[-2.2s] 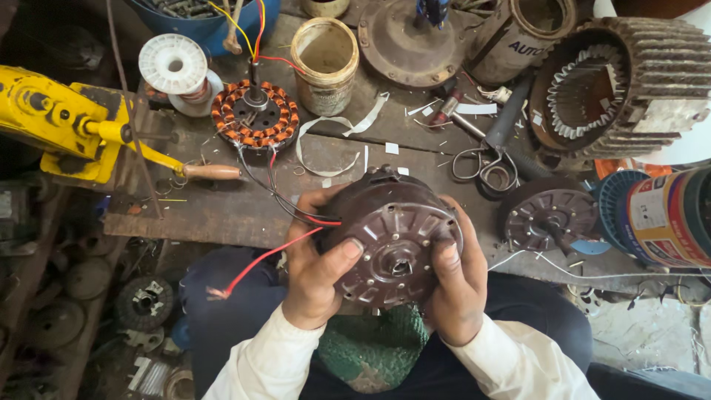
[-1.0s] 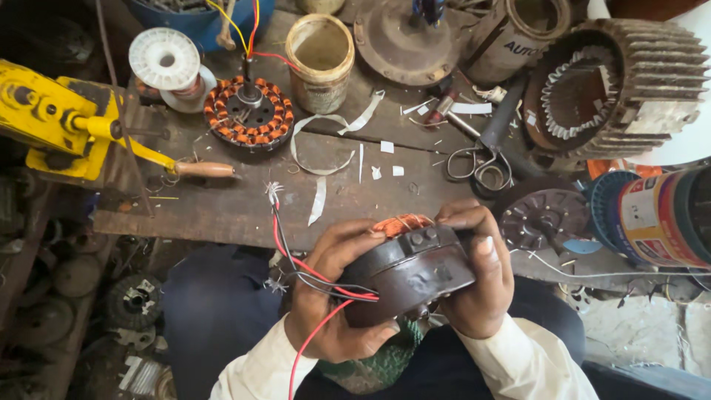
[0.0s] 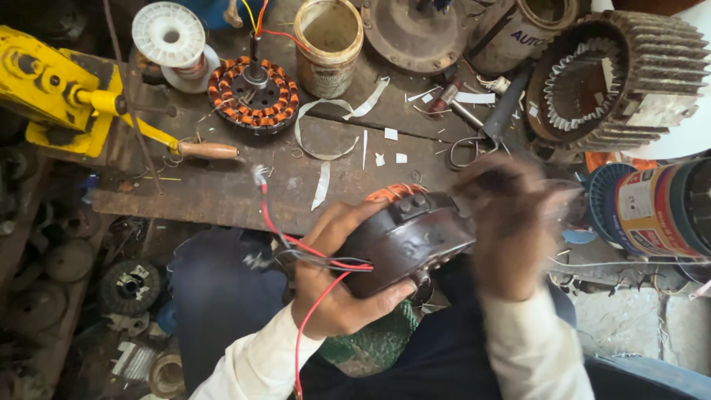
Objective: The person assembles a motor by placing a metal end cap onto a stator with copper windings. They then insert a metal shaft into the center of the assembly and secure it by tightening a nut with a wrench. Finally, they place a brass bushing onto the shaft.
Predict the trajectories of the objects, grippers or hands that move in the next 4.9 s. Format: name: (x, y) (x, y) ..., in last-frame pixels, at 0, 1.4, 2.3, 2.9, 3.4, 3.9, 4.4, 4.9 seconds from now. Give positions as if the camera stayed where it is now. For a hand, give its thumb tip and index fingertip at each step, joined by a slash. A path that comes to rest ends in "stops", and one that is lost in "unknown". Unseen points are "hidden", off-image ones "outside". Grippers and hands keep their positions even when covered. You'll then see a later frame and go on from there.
dark motor housing with copper stator windings and wires: (407, 240) (437, 264) (403, 229) (415, 248) (433, 264) (372, 213) (420, 196) (435, 174)
left hand: (406, 288)/(379, 205) (421, 317)/(389, 243) (389, 268)/(360, 200) (410, 297)/(377, 223) (425, 316)/(387, 245) (325, 236)/(336, 191) (397, 249)/(367, 169) (395, 226)/(371, 150)
right hand: (576, 187)/(490, 172) (543, 221)/(477, 215) (501, 193)/(456, 194) (519, 207)/(464, 203) (556, 229)/(480, 212) (416, 242)/(451, 192) (485, 201)/(464, 178) (467, 219)/(501, 158)

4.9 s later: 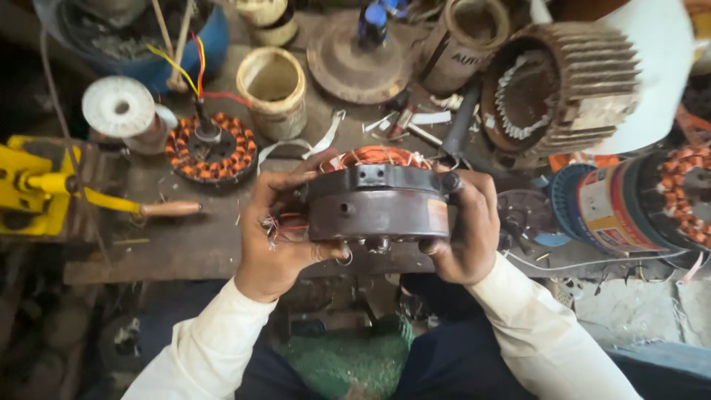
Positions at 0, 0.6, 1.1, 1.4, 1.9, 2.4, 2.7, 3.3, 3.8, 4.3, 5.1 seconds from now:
dark motor housing with copper stator windings and wires: (378, 200) (379, 198) (383, 211) (407, 202) (398, 203) (358, 226) (352, 228) (325, 216) (305, 218) (326, 208) (326, 208)
maroon end cap with rotor and shaft: (522, 219) (522, 219) (522, 219) (522, 219) (522, 219) (522, 219) (522, 219) (505, 199) (512, 188) (538, 180) (471, 190)
left hand: (342, 261)/(309, 184) (352, 236)/(314, 183) (369, 277)/(367, 276) (367, 213)/(357, 205) (301, 185)/(343, 162) (309, 195)/(327, 195) (310, 197)/(324, 209) (286, 188)/(289, 192) (281, 188)/(268, 180) (380, 237)/(368, 214) (469, 202)/(427, 149)
right hand: (418, 243)/(446, 173) (423, 201)/(431, 154) (441, 162)/(394, 168) (473, 168)/(424, 157) (478, 177)/(440, 155) (416, 184)/(392, 169) (388, 184)/(375, 188) (494, 218)/(526, 221) (526, 193)/(535, 190) (585, 186)/(566, 175) (505, 180)/(504, 177)

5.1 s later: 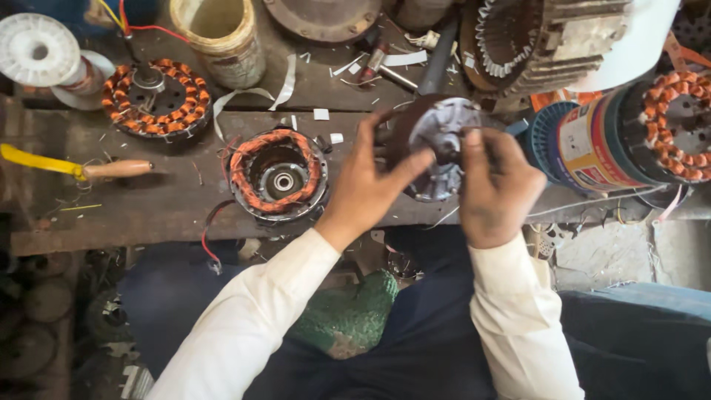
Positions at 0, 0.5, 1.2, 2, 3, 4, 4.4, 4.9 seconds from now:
maroon end cap with rotor and shaft: (435, 147) (399, 123) (292, 141) (357, 181) (390, 244) (338, 153) (330, 148) (331, 150)
left hand: (432, 160)/(389, 106) (357, 106)/(369, 104) (228, 141)/(259, 106) (315, 160)/(325, 148) (393, 226)/(386, 199) (307, 176)/(303, 147) (305, 174)/(297, 145) (314, 183)/(306, 147)
right hand: (471, 134)/(471, 130) (513, 123)/(515, 101) (363, 191)/(389, 131) (414, 144)/(436, 110) (399, 213)/(402, 195) (367, 213)/(363, 211) (361, 221)/(361, 212) (367, 205)/(375, 198)

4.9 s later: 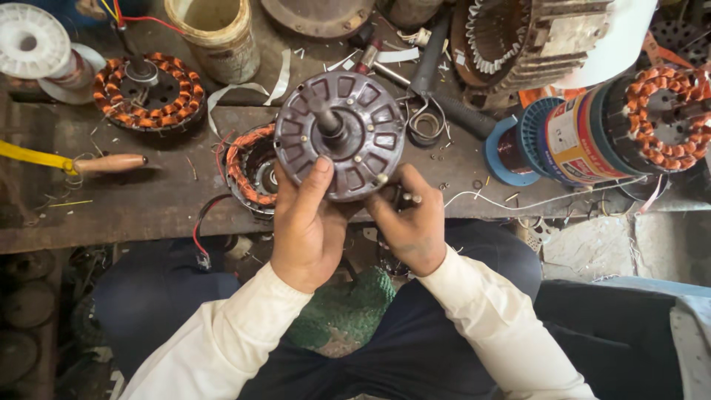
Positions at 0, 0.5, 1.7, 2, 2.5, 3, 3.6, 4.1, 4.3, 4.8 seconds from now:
maroon end cap with rotor and shaft: (339, 134) (341, 134) (329, 122) (330, 131) (345, 135) (346, 136) (334, 126) (321, 125) (320, 125) (311, 126)
bunch of long thin metal bolts: (411, 199) (424, 238) (399, 221) (403, 215) (412, 212) (433, 236) (454, 182) (464, 158) (463, 159) (456, 158)
left hand: (323, 166)/(313, 132) (329, 169)/(314, 131) (303, 151)/(319, 126) (309, 161)/(317, 127) (333, 169)/(323, 133) (338, 171)/(312, 141) (324, 168)/(297, 122) (314, 163)/(284, 124) (312, 165)/(282, 126) (309, 160)/(266, 122)
right hand: (371, 193)/(379, 186) (388, 200)/(399, 173) (376, 188)/(367, 199) (384, 174)/(376, 189) (380, 194)/(388, 192) (395, 204)/(404, 189) (472, 137)/(493, 123) (460, 145)/(463, 113) (463, 147)/(467, 115) (471, 110)/(482, 93)

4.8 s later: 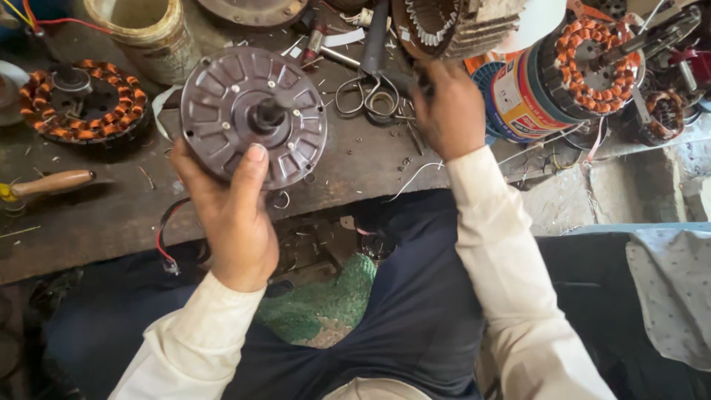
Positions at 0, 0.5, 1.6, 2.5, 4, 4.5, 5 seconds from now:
dark motor housing with copper stator windings and wires: (184, 174) (184, 174) (184, 174) (184, 174) (184, 174) (218, 179) (224, 175)
maroon end cap with rotor and shaft: (253, 118) (194, 138) (231, 145) (327, 185) (358, 153) (407, 146) (428, 133)
left hand: (256, 152)/(207, 121) (243, 165)/(163, 149) (268, 192)/(190, 161) (325, 299)/(153, 161) (195, 198)/(200, 130) (181, 163)/(163, 162) (196, 165)/(164, 167)
right hand: (415, 87)/(422, 68) (299, 183)/(287, 149) (305, 186)/(304, 168) (315, 228)/(315, 161) (333, 194)/(343, 144) (414, 171)/(425, 121) (443, 158)/(436, 120)

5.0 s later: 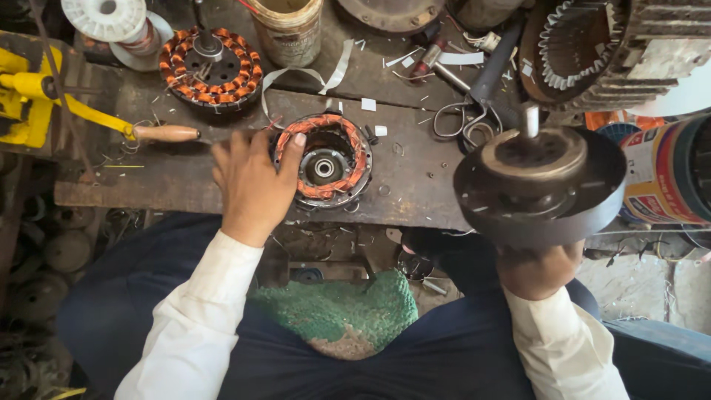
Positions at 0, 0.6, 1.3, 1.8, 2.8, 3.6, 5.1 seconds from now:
dark motor housing with copper stator windings and wires: (323, 161) (330, 175) (340, 166) (339, 172) (338, 175) (335, 176) (336, 168)
maroon end cap with rotor and shaft: (539, 184) (510, 178) (468, 192) (450, 216) (378, 215) (370, 212) (367, 201)
left hand: (300, 143)/(270, 135) (310, 158)/(279, 136) (348, 168)/(313, 107) (350, 147)/(310, 132) (354, 161)/(307, 154) (354, 163)/(312, 158) (346, 152)/(314, 146)
right hand: (549, 215)/(551, 173) (522, 205)/(506, 182) (489, 218)/(467, 224) (467, 251)/(455, 221) (396, 234)/(406, 228) (388, 225)/(389, 237) (384, 230)/(396, 212)

